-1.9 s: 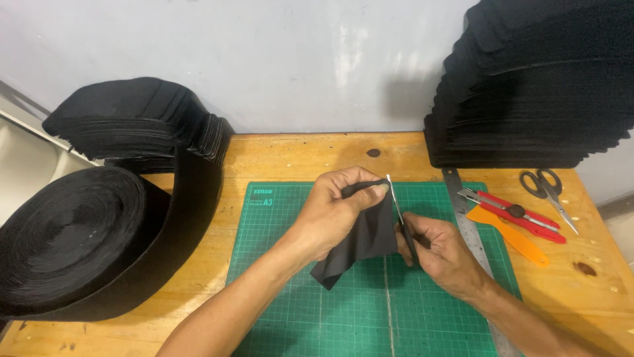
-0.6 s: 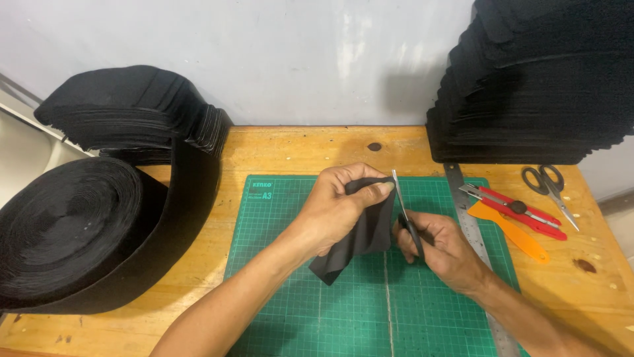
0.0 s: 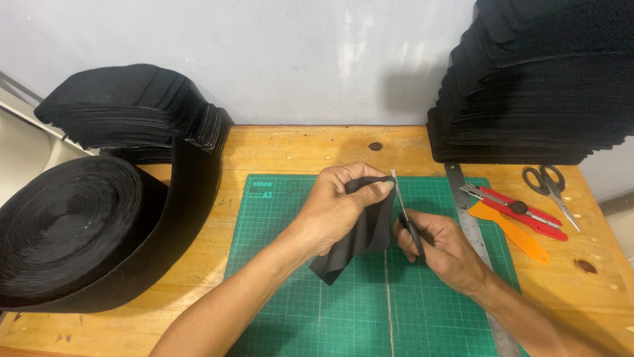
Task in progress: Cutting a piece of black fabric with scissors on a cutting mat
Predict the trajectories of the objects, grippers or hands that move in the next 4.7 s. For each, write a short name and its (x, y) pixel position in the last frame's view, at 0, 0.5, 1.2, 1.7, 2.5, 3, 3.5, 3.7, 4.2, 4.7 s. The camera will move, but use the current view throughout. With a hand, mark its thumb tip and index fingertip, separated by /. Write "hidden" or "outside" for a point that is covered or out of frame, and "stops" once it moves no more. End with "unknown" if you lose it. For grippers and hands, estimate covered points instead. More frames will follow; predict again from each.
rectangular black fabric piece: (363, 231) (364, 231) (375, 253) (378, 256) (380, 249) (375, 252) (356, 223) (360, 223) (366, 227) (367, 228)
black-handled scissors: (406, 218) (406, 216) (450, 188) (448, 191) (451, 177) (431, 197) (422, 211) (414, 213) (407, 218) (408, 218)
left hand: (389, 183)/(390, 187) (391, 183)/(391, 186) (397, 233)/(391, 206) (402, 235)/(391, 200) (397, 222)/(389, 194) (403, 232)/(393, 199) (383, 186)/(363, 162) (388, 182)/(375, 178) (392, 185)/(377, 180) (393, 187)/(376, 179)
right hand: (404, 235)/(411, 253) (405, 234)/(409, 254) (422, 203)/(420, 195) (419, 215)/(423, 189) (429, 198)/(436, 184) (413, 217)/(419, 202) (420, 229)/(405, 241) (406, 232)/(400, 242) (403, 241)/(413, 252) (402, 239)/(418, 254)

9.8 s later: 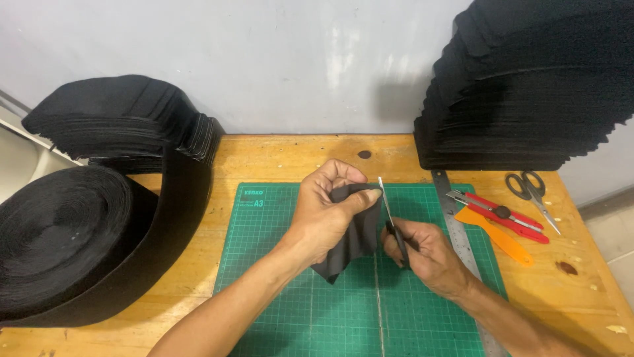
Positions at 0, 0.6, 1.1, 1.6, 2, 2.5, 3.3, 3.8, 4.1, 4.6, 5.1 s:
rectangular black fabric piece: (356, 236) (354, 236) (355, 236) (347, 234) (345, 233) (361, 268) (362, 262) (315, 237) (303, 236) (305, 233) (302, 231)
black-handled scissors: (391, 223) (392, 223) (393, 223) (393, 223) (411, 211) (403, 207) (405, 205) (407, 217) (389, 238) (387, 236) (383, 238)
left hand: (375, 192)/(362, 185) (375, 192)/(362, 185) (377, 192)/(362, 186) (375, 193)/(362, 183) (370, 190)/(363, 179) (388, 242)/(378, 199) (386, 242)/(381, 205) (348, 219)/(340, 178) (338, 224)/(336, 184) (341, 217)/(337, 183) (341, 213)/(337, 181)
right hand: (392, 241)/(398, 260) (392, 239)/(401, 261) (390, 242)/(405, 260) (391, 243)/(393, 255) (399, 234)/(401, 226) (388, 230)/(394, 210) (390, 230)/(399, 216) (399, 239)/(401, 248) (386, 261)/(393, 268) (386, 257)/(394, 269) (383, 253)/(396, 270)

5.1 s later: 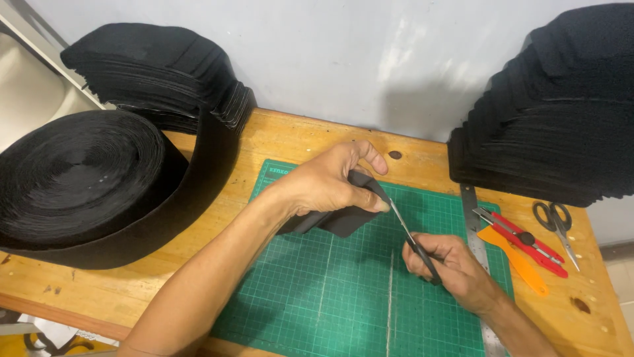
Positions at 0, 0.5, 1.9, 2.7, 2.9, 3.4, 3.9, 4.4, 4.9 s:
rectangular black fabric piece: (337, 218) (337, 217) (337, 220) (338, 221) (338, 222) (351, 230) (368, 240) (358, 204) (383, 198)
black-handled scissors: (412, 241) (413, 239) (411, 241) (411, 241) (410, 241) (436, 220) (464, 204) (444, 213) (473, 198)
left hand: (381, 208)/(380, 175) (381, 208)/(380, 174) (384, 213)/(381, 180) (385, 215)/(382, 183) (385, 213)/(381, 182) (395, 206)/(387, 184) (394, 220)/(390, 215) (333, 142)/(318, 127) (344, 145)/(331, 127)
right hand: (410, 256)/(420, 275) (410, 250)/(421, 273) (409, 256)/(421, 274) (409, 256)/(418, 274) (406, 253)/(420, 275) (426, 236)/(417, 248) (436, 220)/(461, 204) (427, 237)/(434, 216) (470, 218)/(478, 200)

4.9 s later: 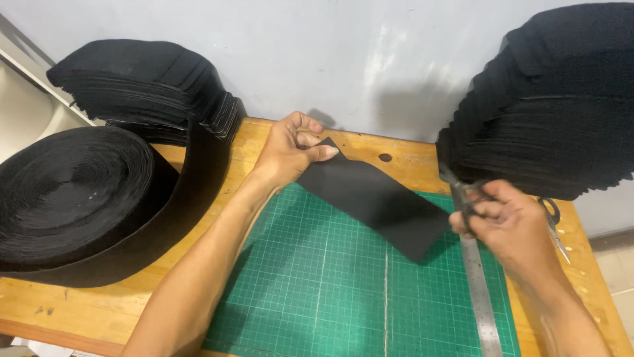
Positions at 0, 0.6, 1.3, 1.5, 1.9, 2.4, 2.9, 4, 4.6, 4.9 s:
rectangular black fabric piece: (374, 200) (379, 228) (379, 227) (380, 230) (382, 234) (380, 236) (396, 246) (382, 272) (397, 275) (394, 271)
black-handled scissors: (462, 196) (420, 224) (429, 229) (429, 231) (424, 232) (424, 232) (431, 241) (427, 244) stops
left hand: (334, 151)/(320, 133) (399, 188)/(377, 158) (407, 188)/(405, 181) (405, 187)/(402, 188) (408, 193)/(409, 192) (408, 193)/(409, 191) (424, 205)/(417, 208) (418, 210)/(414, 209) (422, 206)/(420, 210) (419, 205)/(420, 209)
right hand: (460, 217)/(467, 198) (400, 246)/(425, 227) (411, 242)/(417, 252) (414, 249)/(419, 258) (410, 250)/(417, 261) (410, 249)/(419, 263) (415, 259)/(420, 269) (421, 260)/(413, 276) (413, 254)/(412, 266) (415, 255)/(408, 263)

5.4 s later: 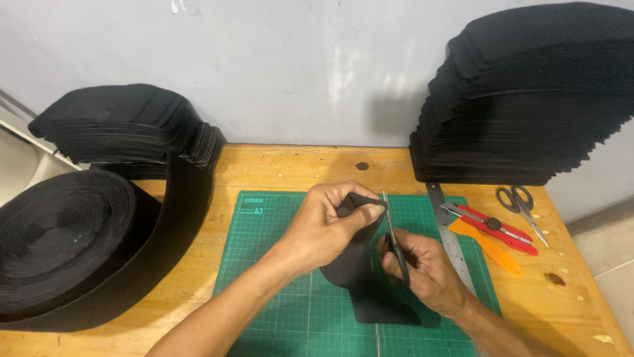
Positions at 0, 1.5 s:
rectangular black fabric piece: (360, 269) (325, 264)
left hand: (380, 207)/(383, 211) (365, 216)/(367, 218)
right hand: (383, 256)/(386, 266) (382, 268)/(395, 277)

